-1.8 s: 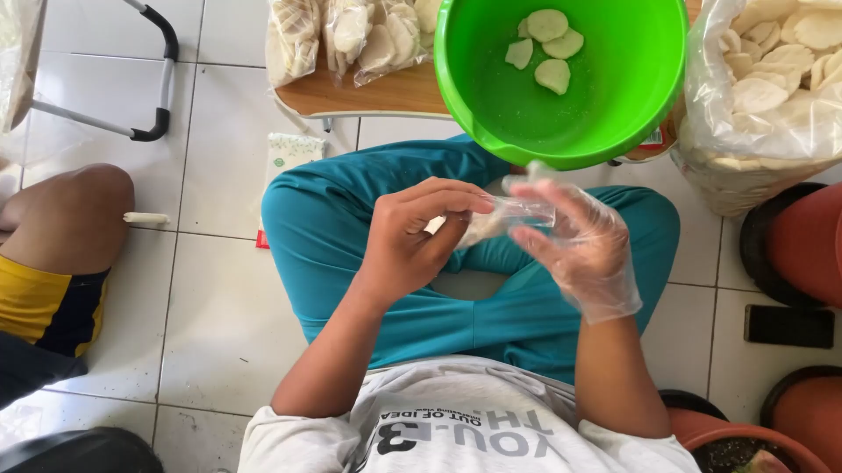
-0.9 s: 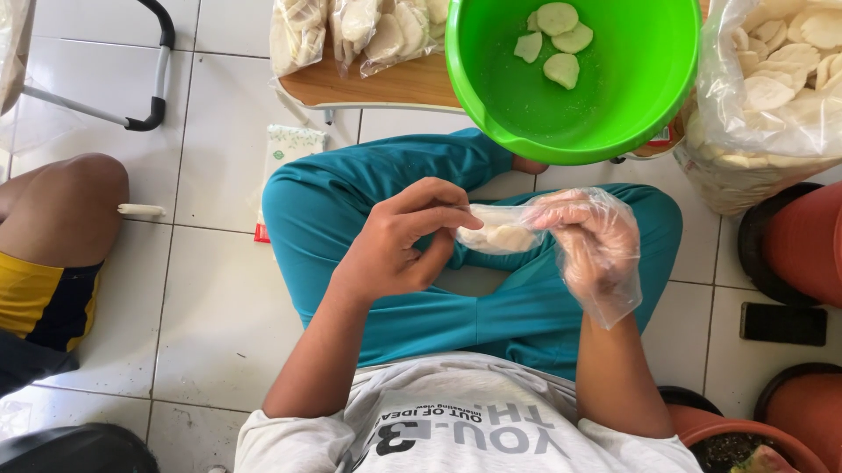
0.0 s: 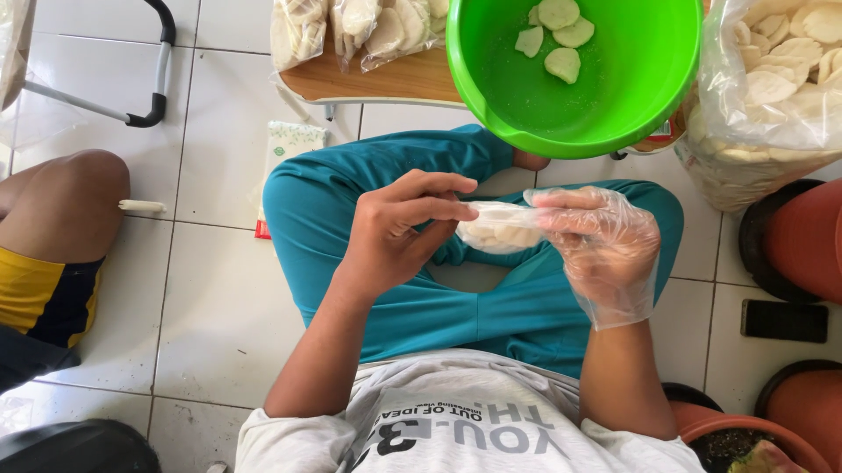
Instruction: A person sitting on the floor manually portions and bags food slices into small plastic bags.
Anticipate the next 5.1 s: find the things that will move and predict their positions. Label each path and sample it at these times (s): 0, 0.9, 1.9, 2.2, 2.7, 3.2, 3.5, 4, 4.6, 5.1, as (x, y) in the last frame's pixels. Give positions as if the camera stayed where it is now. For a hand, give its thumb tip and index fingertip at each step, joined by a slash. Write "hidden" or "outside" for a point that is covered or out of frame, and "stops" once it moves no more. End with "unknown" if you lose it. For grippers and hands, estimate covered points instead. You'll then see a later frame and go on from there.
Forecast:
small clear bag of slices: (500, 229) (502, 217) (438, 251) (426, 256) outside outside outside outside stops
left hand: (459, 210)/(477, 212) (461, 204)/(471, 209) (426, 244)/(460, 205) (417, 224)/(445, 201) outside outside outside outside (447, 166)/(442, 154) (466, 170)/(464, 166)
right hand: (529, 220)/(538, 226) (543, 204)/(543, 207) (462, 235)/(464, 241) (466, 215)/(466, 215) (496, 197)/(496, 178) (504, 191)/(498, 177) (504, 191)/(497, 178) (517, 192)/(513, 180) outside (720, 28)/(725, 40)

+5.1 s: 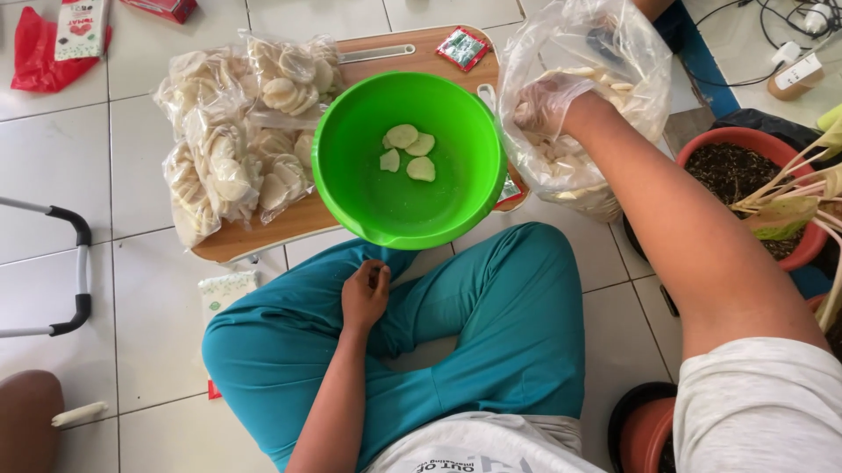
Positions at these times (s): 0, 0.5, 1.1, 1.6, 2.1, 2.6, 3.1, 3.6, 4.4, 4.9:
notched white slice: hidden hidden (555, 69) (429, 162) (403, 215) stops
left hand: (386, 272)/(384, 268) (384, 275)/(385, 272) (386, 277)/(387, 274) (386, 275)/(387, 272) (379, 268)/(374, 255) (374, 273)/(342, 250) (321, 239)/(326, 253) (337, 250)/(319, 256) (349, 260)/(335, 262) (355, 238)/(341, 242)
right hand: (525, 115)/(536, 118) (531, 115)/(548, 110) (580, 56)/(591, 59) (421, 145)/(426, 148) (512, 70)/(502, 61) (580, 89)/(602, 106) (565, 146)/(575, 133) (554, 133)/(562, 141) (544, 114)/(549, 123) (581, 69)/(579, 65)

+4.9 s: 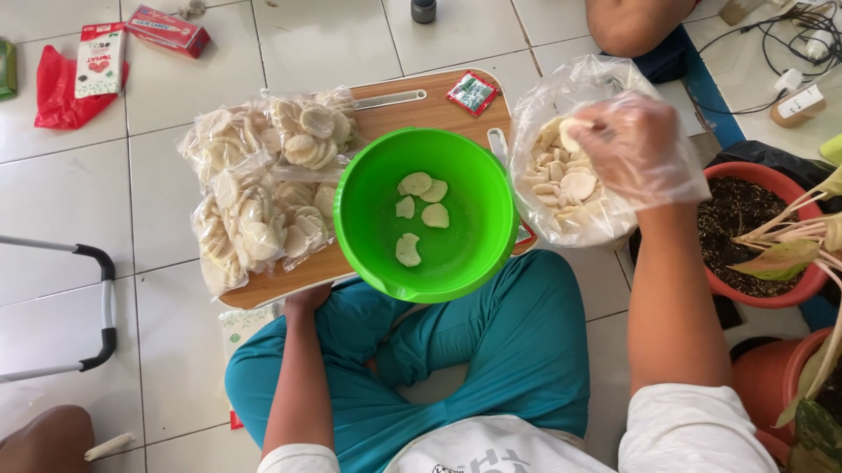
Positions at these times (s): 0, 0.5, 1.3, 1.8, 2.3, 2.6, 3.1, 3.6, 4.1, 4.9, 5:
triangular white slice: (571, 133) (466, 212) (386, 220) stops
round white slice: hidden hidden hidden hidden hidden hidden hidden (452, 213) (411, 249) stops
left hand: (357, 259)/(344, 261) (357, 272)/(345, 271) (351, 278)/(335, 252) (355, 270)/(340, 261) (348, 265)/(341, 264) (343, 265)/(336, 263) (345, 268)/(337, 268) (354, 279)/(343, 287) (356, 279)/(333, 257) (341, 189)/(349, 139) (346, 194)/(353, 140)
right hand: (577, 119)/(576, 115) (464, 205)/(466, 199) (586, 152)/(583, 133) (579, 175)/(579, 149) (562, 158)/(569, 153) (559, 149)/(564, 149) (572, 136)/(583, 134) (455, 204)/(456, 200) (487, 228)/(490, 208) (582, 149)/(588, 137) (591, 141)/(607, 148)

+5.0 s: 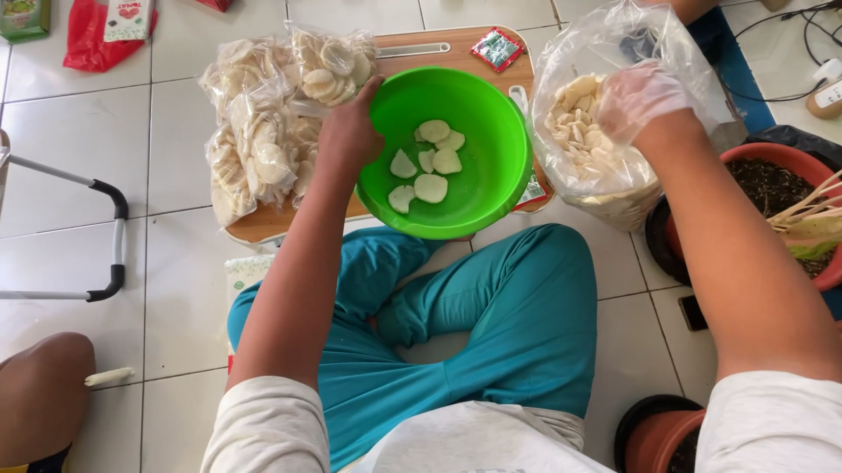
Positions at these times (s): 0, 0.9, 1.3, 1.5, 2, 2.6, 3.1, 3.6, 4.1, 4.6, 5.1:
oval white slice: hidden hidden hidden hidden (524, 73) (411, 156) stops
right hand: (617, 91)/(633, 100) (584, 147)/(578, 114) (585, 132)/(583, 101) (600, 109)/(608, 105) (545, 60)/(542, 49) (435, 145)/(438, 122) (435, 147)/(438, 130) (561, 92)/(554, 78) (584, 117)/(593, 116) (588, 101)/(593, 110) (601, 91)/(606, 107)

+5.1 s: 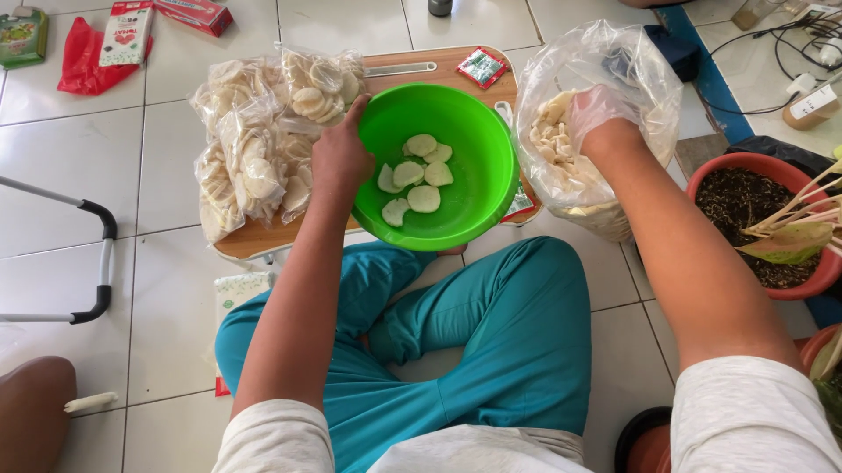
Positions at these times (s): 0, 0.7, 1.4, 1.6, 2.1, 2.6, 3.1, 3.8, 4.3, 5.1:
round white slice: hidden (478, 130) (422, 174) stops
left hand: (357, 152)/(366, 96) (356, 155)/(364, 94) (352, 158)/(360, 97) (349, 159)/(356, 99) stops
right hand: (584, 108)/(590, 123) (481, 113)/(477, 103) (435, 165)/(437, 152) (436, 166)/(438, 153) (441, 144)/(431, 132) (565, 134)/(576, 127) (567, 151)/(578, 126) (566, 141)/(587, 122) (579, 133)/(587, 119) (575, 87)/(598, 77)

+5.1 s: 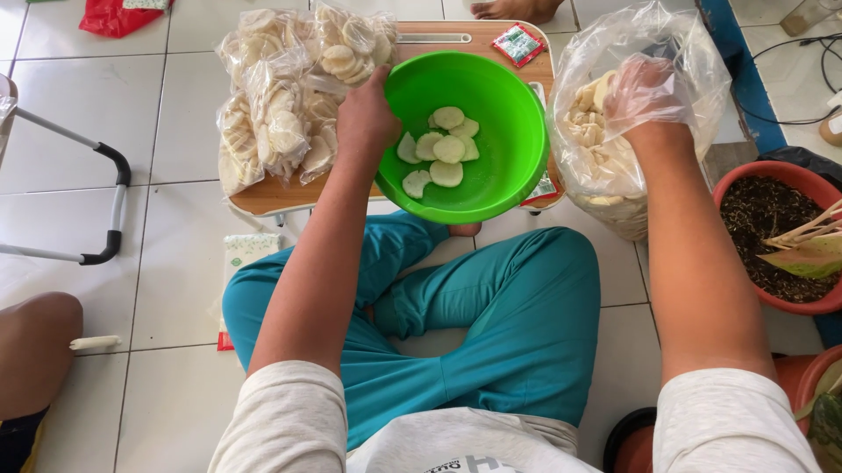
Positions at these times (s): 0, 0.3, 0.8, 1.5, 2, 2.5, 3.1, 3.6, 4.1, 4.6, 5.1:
round white slice: (605, 91) (592, 91) (474, 150) (437, 185) stops
right hand: (616, 80)/(640, 71) (612, 88)/(613, 87) (488, 147)/(482, 137) (472, 166)/(476, 155) (472, 164)/(475, 152) (472, 155)/(473, 146) (484, 148)/(474, 134) (618, 111)/(629, 105) (607, 125)/(620, 102) (609, 121)/(618, 107) (611, 108)/(618, 104)

